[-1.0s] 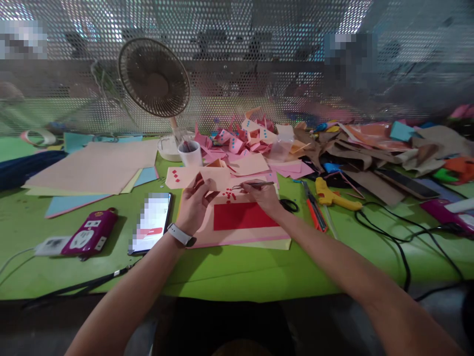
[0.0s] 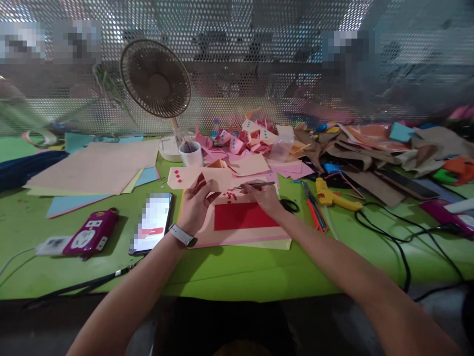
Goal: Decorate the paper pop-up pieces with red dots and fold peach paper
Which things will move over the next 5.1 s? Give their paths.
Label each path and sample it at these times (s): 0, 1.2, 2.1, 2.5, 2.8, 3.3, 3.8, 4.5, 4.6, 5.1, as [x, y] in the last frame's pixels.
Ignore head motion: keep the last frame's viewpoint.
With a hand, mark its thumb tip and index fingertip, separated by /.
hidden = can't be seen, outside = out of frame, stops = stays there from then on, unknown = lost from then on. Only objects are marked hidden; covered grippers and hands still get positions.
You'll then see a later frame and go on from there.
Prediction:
peach paper pop-up piece with red dots: [200, 176] [201, 177] [202, 178] [204, 181] [217, 189] stops
metal tweezers: [253, 185] [253, 185] [254, 185] [267, 174] [266, 182] stops
left hand: [213, 182]/[209, 175] [214, 183]/[211, 175] [216, 184]/[212, 177] [219, 186]/[215, 182] [231, 192]/[226, 189] [233, 194]/[229, 187] stops
right hand: [243, 185]/[243, 187] [243, 184]/[243, 185] [244, 184]/[244, 188] [259, 172]/[258, 174] [254, 181]/[253, 183] stops

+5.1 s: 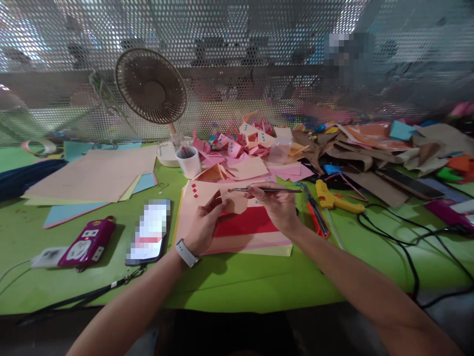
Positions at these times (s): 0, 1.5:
peach paper pop-up piece with red dots: [216, 195] [204, 190]
metal tweezers: [262, 190] [253, 194]
small red paper dot: [229, 190] [216, 182]
left hand: [229, 201]/[227, 192] [216, 194]/[211, 187]

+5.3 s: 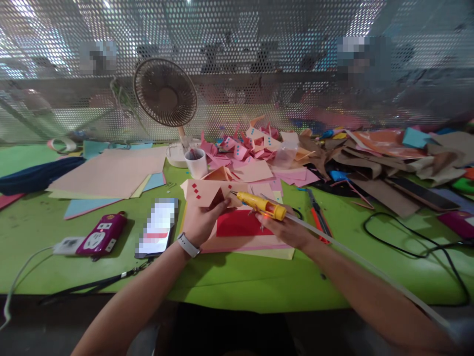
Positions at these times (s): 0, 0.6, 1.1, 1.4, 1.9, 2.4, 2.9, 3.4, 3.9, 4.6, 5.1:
peach paper pop-up piece with red dots: [217, 193] [217, 193] [217, 193] [211, 190] [201, 185] [201, 185] [203, 187] [204, 186] [207, 187] [199, 184] [201, 184]
metal tweezers: hidden hidden hidden [255, 207] [255, 207] [255, 207] [253, 204] [257, 192] [234, 209] [229, 216] [257, 190]
yellow hot glue gun: [263, 206] [263, 206] [271, 205] [309, 190] [339, 203] [330, 203] [336, 209] stops
small red paper dot: [230, 187] [230, 187] [230, 187] [223, 182] [214, 178] [214, 179] [214, 179] [216, 181] [218, 181] [210, 179] [213, 179]
left hand: [228, 200]/[226, 191] [228, 201]/[225, 192] [229, 200]/[226, 189] [224, 196]/[222, 186] [215, 192]/[212, 185] [216, 192]/[213, 184] [216, 193]/[214, 184] [217, 192]/[215, 183] [221, 193]/[218, 184] [213, 190]/[208, 184] [215, 190]/[210, 184]
right hand: [257, 214]/[256, 215] [257, 215]/[256, 214] [260, 215]/[259, 213] [289, 200]/[287, 198] [330, 211]/[337, 203] [332, 204]/[331, 201] [259, 213]/[250, 199] [268, 191]/[263, 186] [245, 213]/[237, 210] [232, 215]/[229, 215] [258, 191]/[259, 188]

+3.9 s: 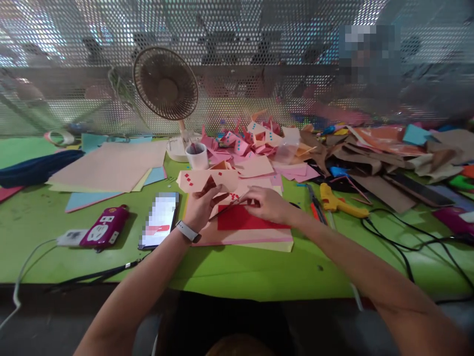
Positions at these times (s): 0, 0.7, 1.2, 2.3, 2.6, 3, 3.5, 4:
metal tweezers: [236, 203] [231, 210] [259, 185] [259, 193] stops
left hand: [223, 187]/[219, 178] [215, 184]/[209, 178] [217, 185]/[212, 178] [222, 187]/[218, 179] stops
right hand: [246, 207]/[238, 204] [233, 209]/[229, 209] [259, 186]/[260, 183] [251, 193]/[248, 191] [248, 197]/[245, 195] stops

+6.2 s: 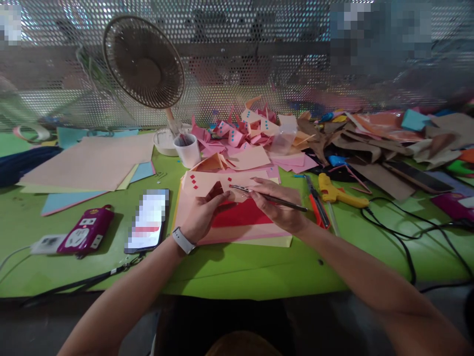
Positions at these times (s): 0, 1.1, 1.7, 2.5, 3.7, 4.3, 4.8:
left hand: [228, 193]/[224, 189] [228, 193]/[224, 188] [229, 193]/[225, 187] [229, 193]/[225, 189] [228, 194]/[224, 190] [235, 196]/[233, 187] [235, 196]/[233, 188]
right hand: [253, 196]/[244, 193] [254, 195]/[245, 191] [253, 197]/[243, 192] [255, 195]/[246, 190] [257, 191]/[250, 182] [246, 195]/[242, 184] [245, 195]/[240, 187]

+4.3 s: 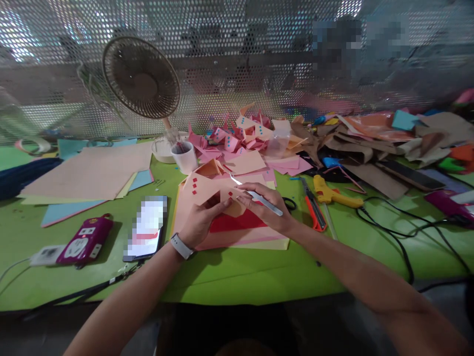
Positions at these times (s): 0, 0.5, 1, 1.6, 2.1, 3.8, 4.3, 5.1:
peach paper pop-up piece with red dots: [216, 192] [217, 191] [217, 191] [218, 192] [219, 186] [198, 180] [200, 179] [206, 179]
yellow hot glue gun: [330, 194] [330, 194] [330, 194] [330, 194] [330, 194] hidden [338, 174] [262, 199]
small red paper dot: [230, 194] [230, 195] [230, 194] [231, 195] [232, 194] [210, 180] [213, 181] [220, 185]
left hand: [231, 201]/[229, 192] [231, 201]/[229, 193] [229, 200]/[225, 191] [230, 202]/[223, 191] [231, 202]/[226, 190] [213, 189]/[208, 178] stops
right hand: [242, 200]/[237, 189] [241, 200]/[235, 192] [241, 200]/[236, 192] [240, 201]/[235, 193] [247, 191]/[242, 181] unknown

